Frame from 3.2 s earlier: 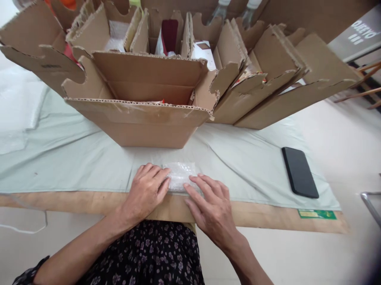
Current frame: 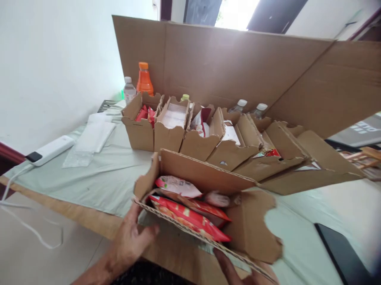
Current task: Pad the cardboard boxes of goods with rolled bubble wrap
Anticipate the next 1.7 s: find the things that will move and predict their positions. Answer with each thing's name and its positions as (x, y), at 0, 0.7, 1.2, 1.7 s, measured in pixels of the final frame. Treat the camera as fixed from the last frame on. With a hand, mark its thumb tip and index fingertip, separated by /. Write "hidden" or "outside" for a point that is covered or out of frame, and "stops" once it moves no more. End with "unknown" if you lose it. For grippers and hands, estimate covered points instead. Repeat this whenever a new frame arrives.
rolled bubble wrap: (217, 199) (139, 175) (117, 155) hidden
cardboard box of red and pink snack packets: (201, 210) (117, 170) (97, 143) (111, 121)
left hand: (156, 221)/(154, 195) (96, 184)/(96, 171) (92, 172)/(88, 162) (108, 141)/(104, 130)

